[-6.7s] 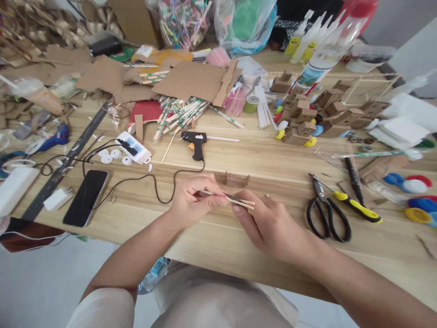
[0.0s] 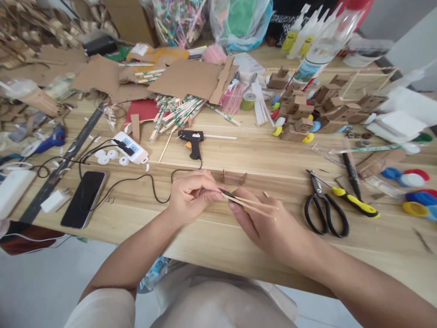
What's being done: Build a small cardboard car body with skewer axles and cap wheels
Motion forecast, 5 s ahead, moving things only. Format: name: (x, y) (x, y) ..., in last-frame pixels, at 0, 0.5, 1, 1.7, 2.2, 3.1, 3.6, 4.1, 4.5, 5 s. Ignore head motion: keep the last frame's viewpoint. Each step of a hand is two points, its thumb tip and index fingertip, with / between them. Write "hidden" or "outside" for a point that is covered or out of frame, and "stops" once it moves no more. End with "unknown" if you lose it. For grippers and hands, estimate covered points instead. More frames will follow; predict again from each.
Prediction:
wooden stick: (245, 200) (243, 196) (239, 195) (250, 194) (252, 195) (248, 192) (246, 190) (246, 187) stops
left hand: (229, 196)/(224, 200) (231, 195)/(222, 202) (232, 198)/(225, 203) (231, 190)/(229, 190) (229, 191)/(227, 195) (230, 191)/(222, 199) (234, 191)/(221, 199) stops
right hand: (232, 202)/(225, 205) (232, 200)/(226, 206) (230, 199)/(225, 206) (236, 196)/(234, 208) (235, 199)/(230, 206) (233, 195)/(226, 204) (230, 195)/(226, 203) (229, 193)/(226, 200) (227, 196)/(239, 219) (228, 194)/(232, 210)

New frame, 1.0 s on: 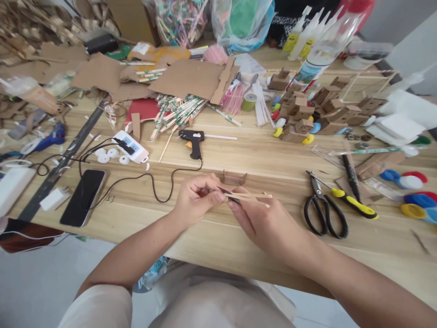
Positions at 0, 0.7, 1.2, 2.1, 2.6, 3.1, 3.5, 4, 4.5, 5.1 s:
wooden stick: (239, 195) (250, 193) (252, 195) (248, 192) (246, 190) (246, 186) (248, 184) (246, 184) (246, 182) (251, 180)
left hand: (232, 198)/(225, 202) (231, 190)/(229, 189) (230, 191)/(227, 194) (231, 191)/(222, 199) (235, 191)/(221, 199) (234, 188)/(222, 195) (233, 189)/(222, 197) (233, 188)/(222, 197) (235, 188)/(221, 198) (235, 186)/(228, 192)
right hand: (230, 199)/(225, 206) (236, 196)/(234, 208) (235, 198)/(230, 206) (233, 194)/(226, 203) (230, 195)/(226, 203) (229, 193)/(226, 200) (228, 196)/(239, 219) (229, 194)/(232, 210) (226, 196)/(237, 219) (231, 189)/(229, 200)

